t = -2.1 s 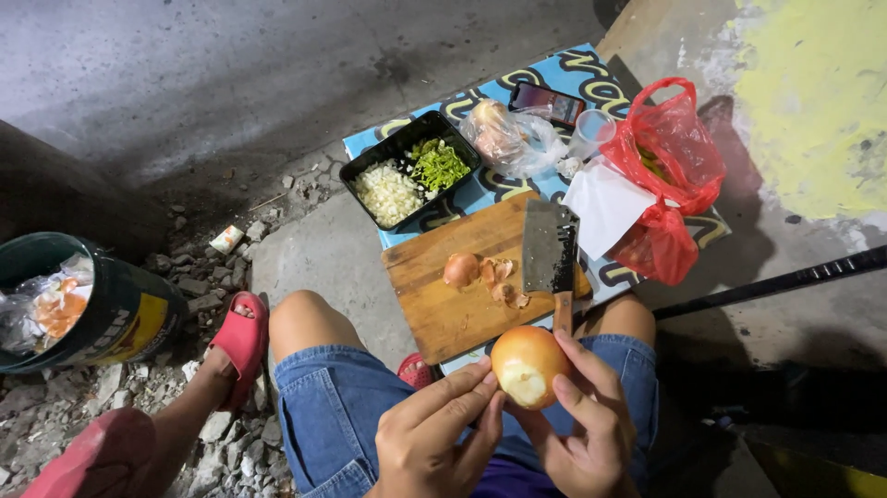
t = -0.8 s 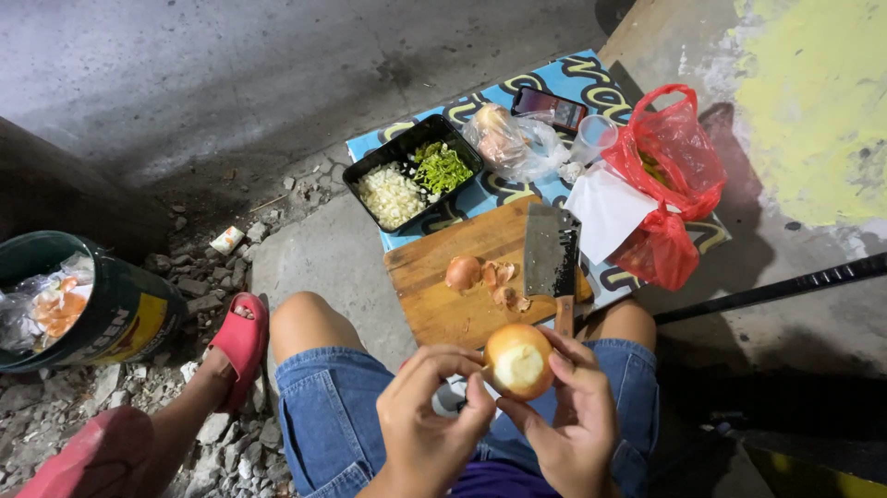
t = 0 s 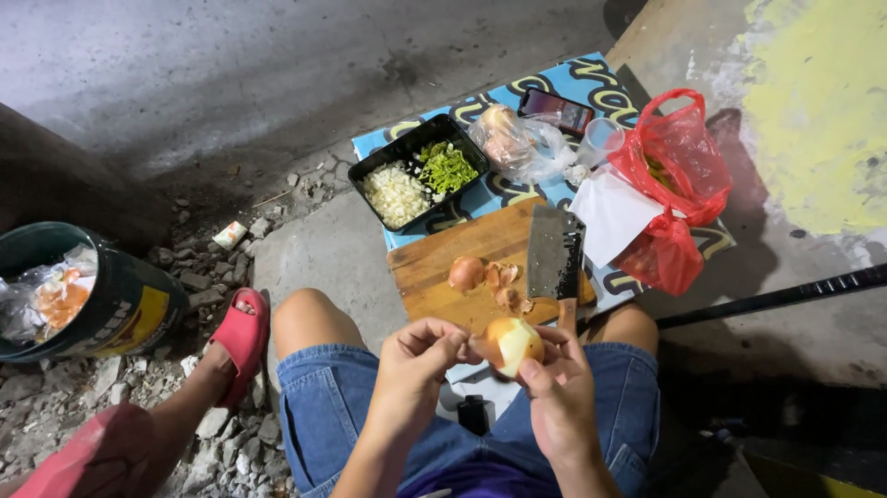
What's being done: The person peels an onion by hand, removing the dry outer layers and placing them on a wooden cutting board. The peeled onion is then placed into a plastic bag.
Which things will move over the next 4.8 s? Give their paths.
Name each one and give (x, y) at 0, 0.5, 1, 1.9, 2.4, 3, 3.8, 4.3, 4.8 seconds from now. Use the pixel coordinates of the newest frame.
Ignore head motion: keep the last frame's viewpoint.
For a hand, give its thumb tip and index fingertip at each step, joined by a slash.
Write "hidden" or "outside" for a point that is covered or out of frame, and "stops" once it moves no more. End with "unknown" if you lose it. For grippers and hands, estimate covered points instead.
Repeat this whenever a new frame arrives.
left hand: (461, 336)/(463, 338) (484, 351)/(480, 357) (476, 350)/(472, 357) (489, 359)/(493, 350) (479, 350)/(477, 349) (487, 349)/(486, 346) (483, 353)/(481, 351) (475, 346)/(475, 345) (493, 353)/(485, 342)
right hand: (524, 363)/(535, 331) (514, 368)/(536, 336) (528, 354)/(519, 340) (533, 347)/(522, 346) (504, 367)/(513, 342) (515, 351)/(515, 354) (510, 353)/(510, 355) (511, 363)/(512, 356) (510, 369)/(508, 330)

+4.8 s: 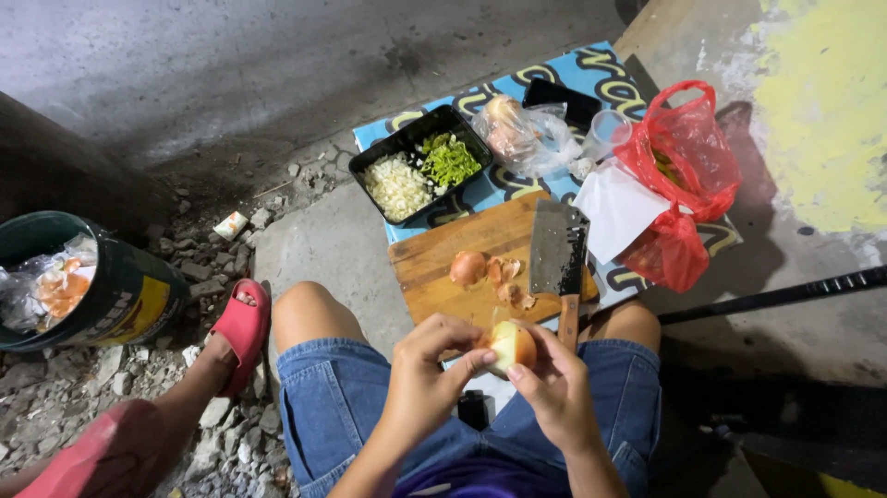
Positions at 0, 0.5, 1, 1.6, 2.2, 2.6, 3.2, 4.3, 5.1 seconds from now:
yellow onion with trimmed end: (511, 349) (514, 351) (516, 351) (511, 338) (516, 344) (517, 348) (543, 314) (526, 299) (528, 304)
piece of onion skin: hidden hidden hidden hidden hidden (463, 309) (461, 272) (452, 275) (434, 260)
left hand: (495, 352)/(486, 339) (484, 332)/(479, 345) (473, 325)/(475, 341) (495, 322)/(477, 333) (485, 314)/(485, 318) (473, 309)/(465, 331) (448, 280)/(458, 292) (443, 271)/(449, 264) (428, 268)/(427, 249)
right hand: (512, 367)/(510, 327) (514, 369)/(522, 317) (520, 383)/(525, 319) (507, 358)/(519, 305) (497, 369)/(521, 317) (505, 373)/(525, 318) (542, 334)/(558, 294) (524, 303)/(527, 284) (529, 301)/(536, 289)

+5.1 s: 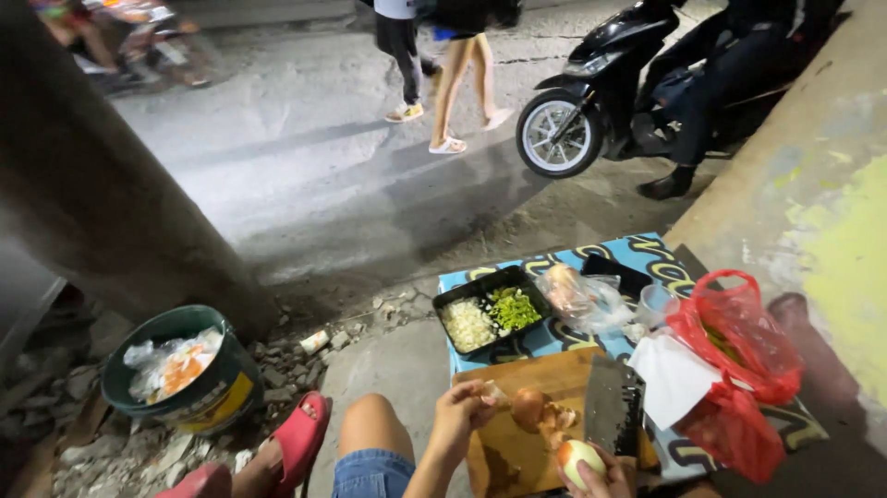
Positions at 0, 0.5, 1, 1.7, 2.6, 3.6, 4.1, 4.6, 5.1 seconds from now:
yellow onion with trimmed end: (581, 463) (585, 455) (588, 449) (548, 461) (574, 486) stops
piece of onion skin: (492, 396) (294, 301) hidden hidden hidden hidden hidden hidden hidden
left hand: (486, 402)/(487, 385) (279, 300)/(291, 301) (443, 389)/(445, 379) (532, 475)/(524, 446) (552, 489)/(550, 476) (552, 483)/(548, 483) stops

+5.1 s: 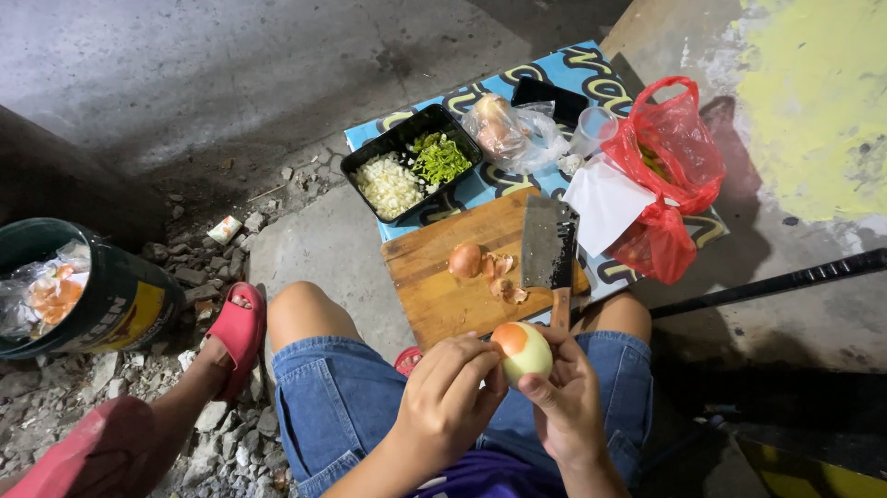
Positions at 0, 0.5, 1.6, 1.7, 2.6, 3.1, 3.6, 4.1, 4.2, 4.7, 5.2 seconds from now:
yellow onion with trimmed end: (521, 353) (520, 348) (516, 347) (514, 349) (511, 349) (514, 343) (514, 336) (505, 336) (506, 333) (506, 322) (501, 344)
left hand: (501, 361)/(497, 360) (492, 352)/(493, 348) (488, 341)/(479, 348) (479, 340)/(476, 346) (469, 316)/(469, 326) (496, 349)/(493, 330) (489, 325)/(482, 293) (484, 305)/(484, 313) (482, 302)/(478, 316) (483, 291)/(466, 317) (460, 286)/(457, 308)
right hand: (525, 381)/(531, 331) (530, 366)/(526, 325) (515, 364)/(524, 325) (515, 365)/(521, 326) (503, 377)/(515, 322) (514, 365)/(520, 316) (520, 341)/(517, 311) (501, 343)/(506, 312) (505, 337)/(510, 307) (514, 325)/(516, 300) (504, 365)/(504, 315)

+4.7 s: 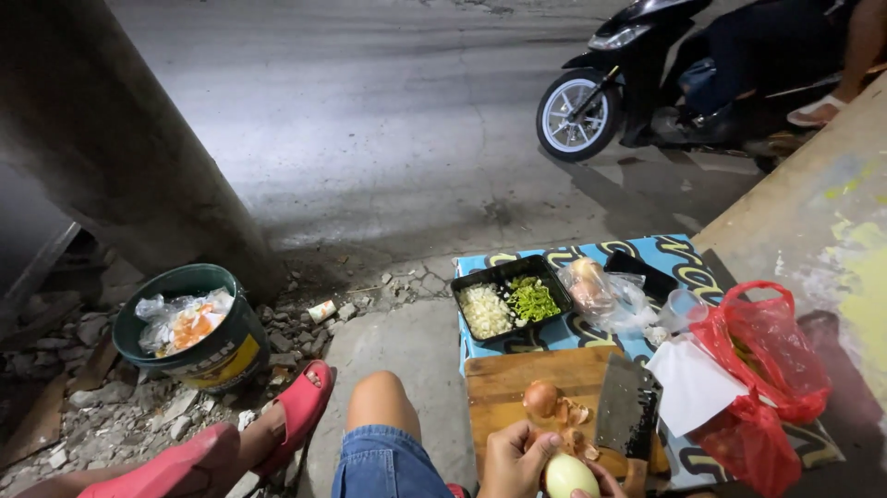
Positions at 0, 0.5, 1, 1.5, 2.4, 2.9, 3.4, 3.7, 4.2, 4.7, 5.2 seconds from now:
yellow onion with trimmed end: (570, 479) (568, 494) (585, 482) (588, 480) (597, 468) (595, 466) (570, 465) (575, 464) (557, 452) (551, 433) (575, 459)
piece of onion skin: hidden (538, 460) (554, 467) (557, 467) (571, 451) hidden hidden hidden hidden hidden hidden
left hand: (556, 434)/(535, 455) (540, 418)/(532, 439) (558, 431)/(556, 453) (564, 454)/(555, 463) (586, 433)/(579, 444) (603, 321)/(595, 335) (624, 303)/(621, 306) (632, 305)/(638, 313) (566, 459)/(560, 423) (549, 460)/(540, 415) (578, 494)/(560, 432)
right hand: (575, 489)/(580, 462) outside/(575, 465) (588, 494)/(592, 455) (595, 485)/(590, 455) (607, 471)/(598, 447) (604, 477)/(594, 447) (574, 469)/(573, 447) (579, 467)/(579, 447) (553, 456)/(569, 446) (562, 461)/(581, 425) outside/(608, 463)

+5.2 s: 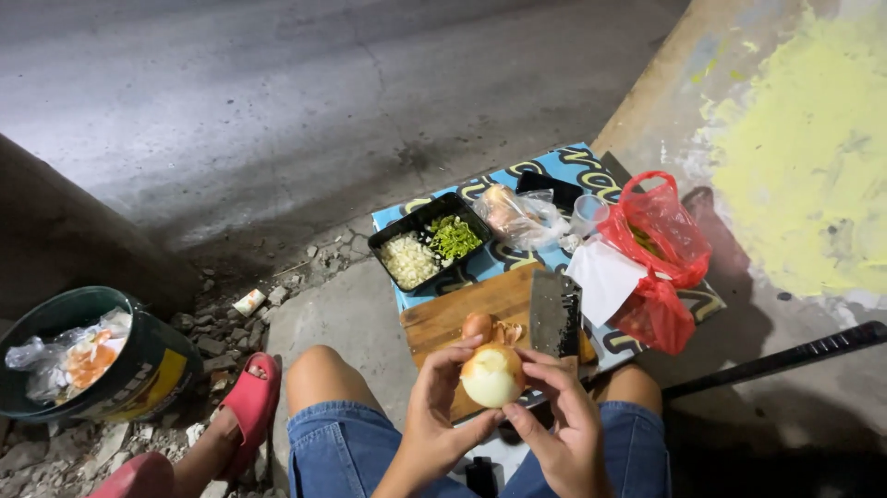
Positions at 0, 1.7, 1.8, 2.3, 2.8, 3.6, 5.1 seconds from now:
yellow onion with trimmed end: (492, 375) (460, 368) (454, 379) (457, 384) (445, 371) (436, 369) (437, 361)
piece of onion skin: hidden hidden hidden hidden hidden (477, 356) (462, 328)
left hand: (497, 406)/(473, 356) (376, 394)/(367, 368) (457, 408)/(438, 381) (468, 406)/(439, 380) (458, 400)/(425, 363) (427, 383)/(435, 349) (424, 351)/(436, 352)
right hand: (512, 406)/(523, 369) (492, 373)/(490, 359) (484, 380)/(481, 373) (496, 377)/(492, 381) (478, 367)/(471, 348) (483, 341)/(480, 349) (470, 344)/(462, 349)

